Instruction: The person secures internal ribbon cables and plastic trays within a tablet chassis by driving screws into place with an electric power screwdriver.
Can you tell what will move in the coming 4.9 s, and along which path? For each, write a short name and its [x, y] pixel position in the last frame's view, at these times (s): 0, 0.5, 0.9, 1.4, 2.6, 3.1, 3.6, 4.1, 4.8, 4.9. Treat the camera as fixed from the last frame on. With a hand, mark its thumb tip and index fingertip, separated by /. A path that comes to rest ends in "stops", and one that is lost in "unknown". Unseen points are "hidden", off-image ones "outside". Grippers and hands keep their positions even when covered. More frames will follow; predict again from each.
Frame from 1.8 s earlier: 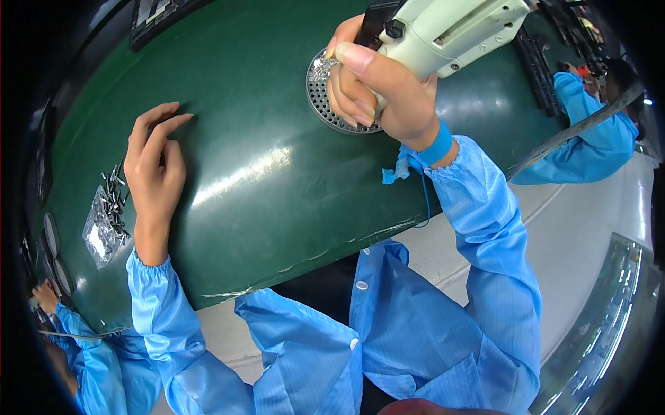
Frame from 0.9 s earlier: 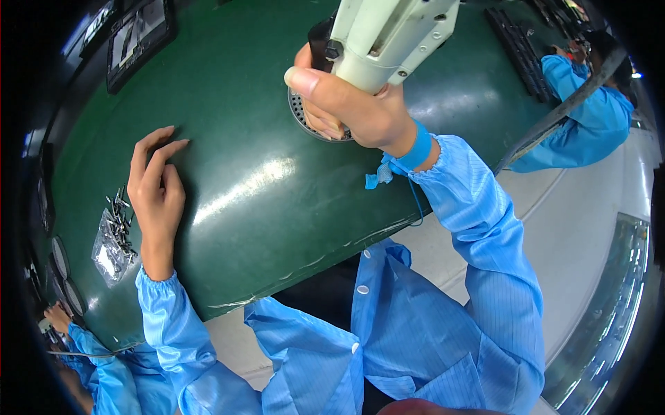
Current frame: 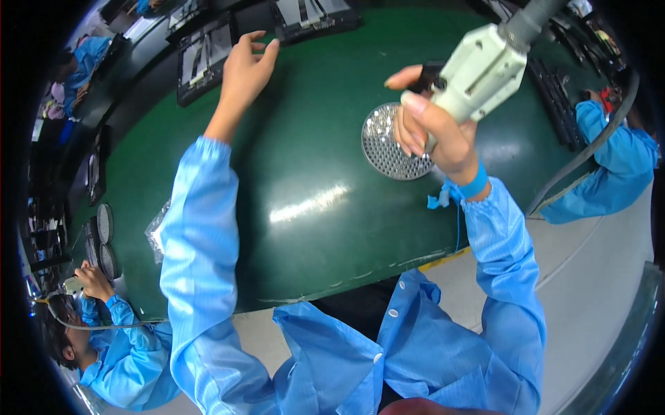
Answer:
pale green electric screwdriver: [473, 83] [462, 98] [473, 90] [476, 89] [480, 93] [478, 92] [475, 93] [432, 97] [248, 153] [247, 153]
open black tablet chassis: [314, 16] [304, 3] [254, 35] [284, 239] [306, 236] [309, 234] [308, 233] [325, 241] [348, 261] [348, 261]
left hand: [279, 46]/[260, 39] [303, 17]/[276, 27] [252, 48]/[232, 44] [284, 270]/[253, 242] [179, 231]/[177, 221] [238, 172]/[241, 163] [238, 170]/[244, 156] [256, 178]/[266, 171] [277, 199]/[288, 197] [278, 199]/[288, 196]
right hand: [408, 100]/[390, 85] [403, 108]/[389, 94] [414, 104]/[400, 87] [432, 95]/[404, 76] [439, 99]/[407, 75] [436, 99]/[402, 75] [432, 99]/[407, 89] [383, 111]/[350, 93] [242, 165]/[216, 165] [244, 166]/[216, 165]

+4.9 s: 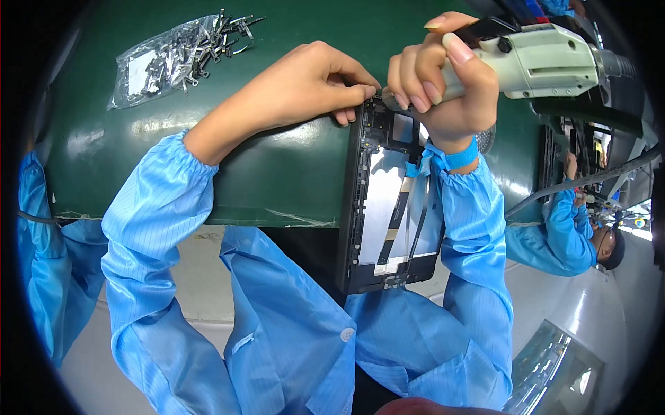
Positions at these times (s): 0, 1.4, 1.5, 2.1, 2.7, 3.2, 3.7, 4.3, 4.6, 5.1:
pale green electric screwdriver: [525, 64] [493, 51] [494, 50] [493, 54] [450, 49] [579, 128] [561, 131] [555, 137] stops
open black tablet chassis: [393, 197] [383, 195] [382, 193] [388, 196] [397, 202] [416, 66] outside outside stops
left hand: [374, 94]/[372, 99] [367, 93]/[358, 103] [367, 91]/[358, 103] [364, 96]/[363, 96] [370, 288]/[375, 220] [346, 127]/[343, 60] outside [372, 60]/[367, 52] [375, 57]/[367, 51] [378, 61]/[369, 53]
right hand: [469, 51]/[429, 15] [430, 19]/[406, 25] [426, 14]/[410, 31] [422, 16]/[413, 28] [406, 15]/outside [568, 101]/[561, 82] [542, 112]/[533, 92] [523, 119]/[512, 97] [521, 119]/[516, 105] [521, 119]/[514, 105]

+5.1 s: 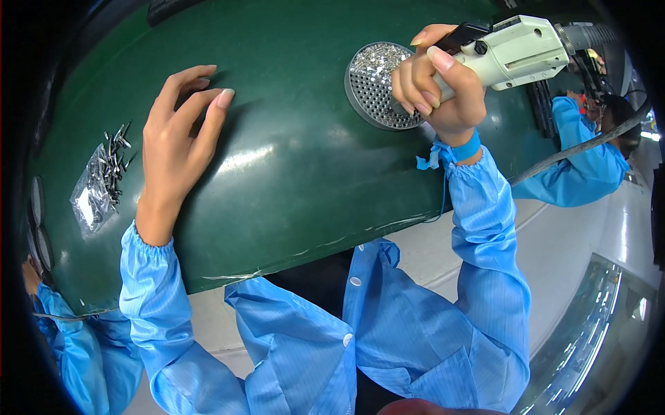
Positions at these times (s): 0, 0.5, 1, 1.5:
pale green electric screwdriver: [504, 58] [499, 52] [519, 17] [530, 10]
right hand: [438, 54]/[414, 41] [441, 47]/[404, 24] outside outside

